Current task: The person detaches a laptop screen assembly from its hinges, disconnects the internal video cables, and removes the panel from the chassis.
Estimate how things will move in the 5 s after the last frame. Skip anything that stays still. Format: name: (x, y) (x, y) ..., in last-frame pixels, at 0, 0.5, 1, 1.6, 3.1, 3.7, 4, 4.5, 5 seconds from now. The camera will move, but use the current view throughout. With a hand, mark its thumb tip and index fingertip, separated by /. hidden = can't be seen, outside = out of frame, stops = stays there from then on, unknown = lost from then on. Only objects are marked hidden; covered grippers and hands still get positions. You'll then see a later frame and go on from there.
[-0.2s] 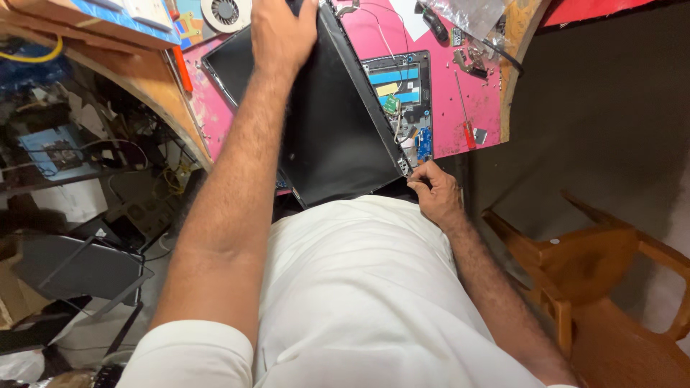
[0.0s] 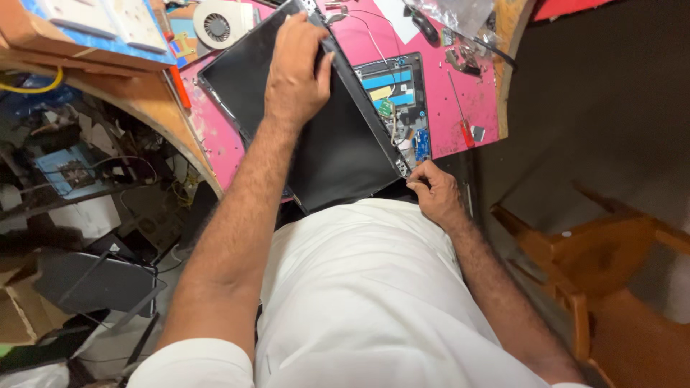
black laptop screen assembly: (306, 108) (309, 100) (307, 100) (300, 101) (316, 100) (325, 104) (323, 100) (326, 99) (331, 96)
thin metal tweezers: (415, 180) (413, 182) (411, 181) (417, 176) (471, 81) stops
left hand: (326, 53)/(321, 31) (370, 170)/(387, 139) (371, 180)/(388, 137) (371, 183)/(391, 135) (322, 193)/(310, 197) (323, 193)/(326, 197) (323, 194)/(329, 198) (327, 196)/(332, 195) (325, 197)/(325, 192)
right hand: (410, 182)/(415, 179) (409, 182)/(413, 179) (407, 184)/(412, 180) (426, 181)/(432, 175) (444, 142)/(441, 129) (430, 143)/(428, 127) (422, 141)/(404, 111) (422, 137)/(428, 133) (425, 143)/(432, 139)

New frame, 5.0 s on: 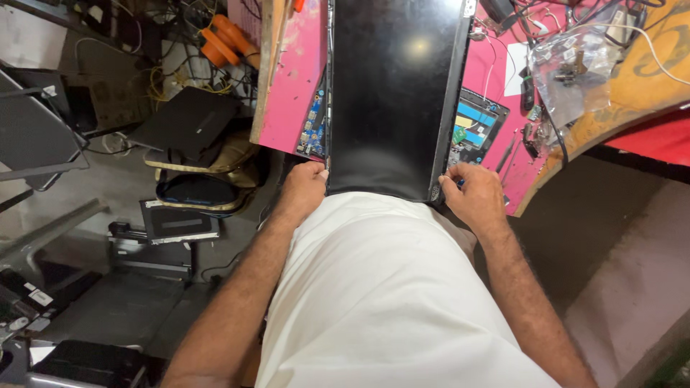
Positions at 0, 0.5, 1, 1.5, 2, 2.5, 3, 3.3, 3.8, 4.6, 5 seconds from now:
thin metal tweezers: (506, 155) (506, 155) (506, 155) (506, 155) (506, 155) (506, 155) (509, 150) (535, 163) (453, 204) (443, 195) (445, 201)
left hand: (326, 172)/(325, 168) (327, 171)/(327, 172) (317, 165)/(318, 166) (319, 157)/(325, 165) (320, 158)/(323, 165) (322, 164)/(319, 167) (345, 171)/(334, 168) (348, 171)/(339, 167) (404, 177)/(431, 153) (396, 143)/(411, 73) (353, 158)/(346, 101)
right hand: (442, 179)/(449, 179) (444, 175)/(450, 164) (443, 172)/(451, 151) (442, 168)/(447, 150) (443, 191)/(446, 185) (465, 198)/(468, 194) (492, 154)/(508, 146) (523, 163)/(538, 151) (442, 208)/(449, 201) (433, 208)/(439, 204) (437, 205)/(440, 199)

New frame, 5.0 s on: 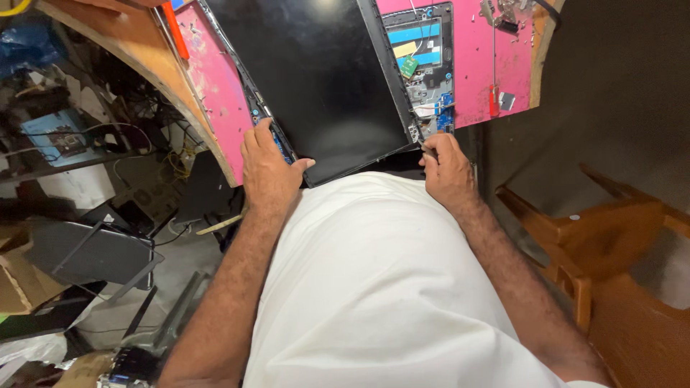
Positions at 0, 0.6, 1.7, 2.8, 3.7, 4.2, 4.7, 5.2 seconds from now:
left hand: (313, 162)/(268, 120) (309, 165)/(266, 118) (372, 129)/(371, 101) (415, 123)/(415, 118) (409, 114)/(417, 118) (404, 114)/(413, 118) (407, 114)/(411, 116) (400, 119)/(410, 117)
right hand: (429, 154)/(428, 147) (421, 150)/(439, 135) (429, 144)/(432, 142) (423, 149)/(428, 150) (425, 155)/(429, 152) (428, 153)/(426, 153) (428, 150)/(426, 152) (428, 157)/(427, 160)

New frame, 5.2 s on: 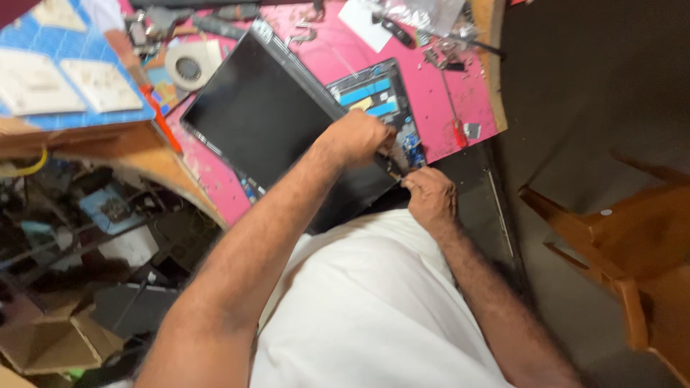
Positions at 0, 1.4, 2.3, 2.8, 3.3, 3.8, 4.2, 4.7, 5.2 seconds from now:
thin metal tweezers: (404, 180) (406, 184) (414, 177) (397, 163) (404, 171) (405, 173) (411, 177) (408, 171) (407, 173)
left hand: (374, 151)/(384, 147) (389, 159)/(388, 154) (384, 152)/(385, 153) (383, 148)/(387, 143) (384, 146)/(384, 143) (384, 147)/(383, 144) (386, 147)/(383, 143) stops
right hand: (409, 180)/(408, 183) (410, 182)/(408, 186) (418, 179)/(417, 175) (404, 168)/(400, 168) (407, 176)/(407, 166) (404, 179)/(412, 172) (406, 177)/(412, 175) (412, 175)/(412, 172) (409, 175)/(405, 177)

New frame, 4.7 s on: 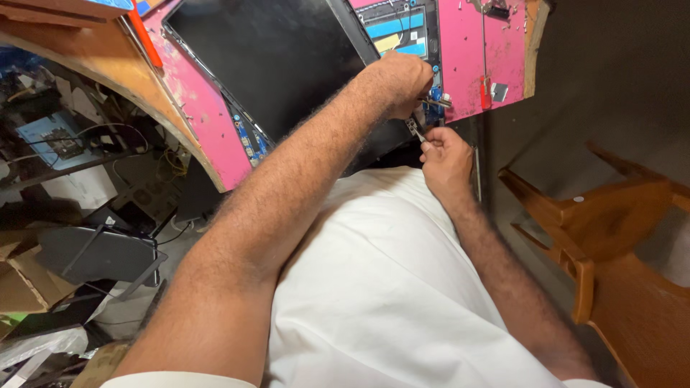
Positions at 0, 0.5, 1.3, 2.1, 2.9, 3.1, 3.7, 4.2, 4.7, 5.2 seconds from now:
thin metal tweezers: (422, 137) (421, 138) (420, 139) (422, 140) (419, 136) (418, 133) (423, 146) (423, 140) (417, 137) (439, 131)
left hand: (408, 107)/(406, 99) (409, 109)/(406, 100) (404, 108)/(416, 84) (399, 108)/(401, 91) (394, 104)/(397, 95) (400, 105)/(403, 97) (389, 111)/(399, 103) (392, 108)/(401, 98) (401, 105)/(407, 102) (396, 107)/(398, 103)
right hand: (426, 142)/(425, 139) (423, 141)/(418, 143) (423, 144)/(416, 141) (424, 143)/(418, 140) (419, 139)/(412, 142) (420, 136)/(414, 139) (421, 147)/(420, 140) (421, 140)/(421, 137) (417, 142)/(412, 146) (447, 129)/(440, 136)

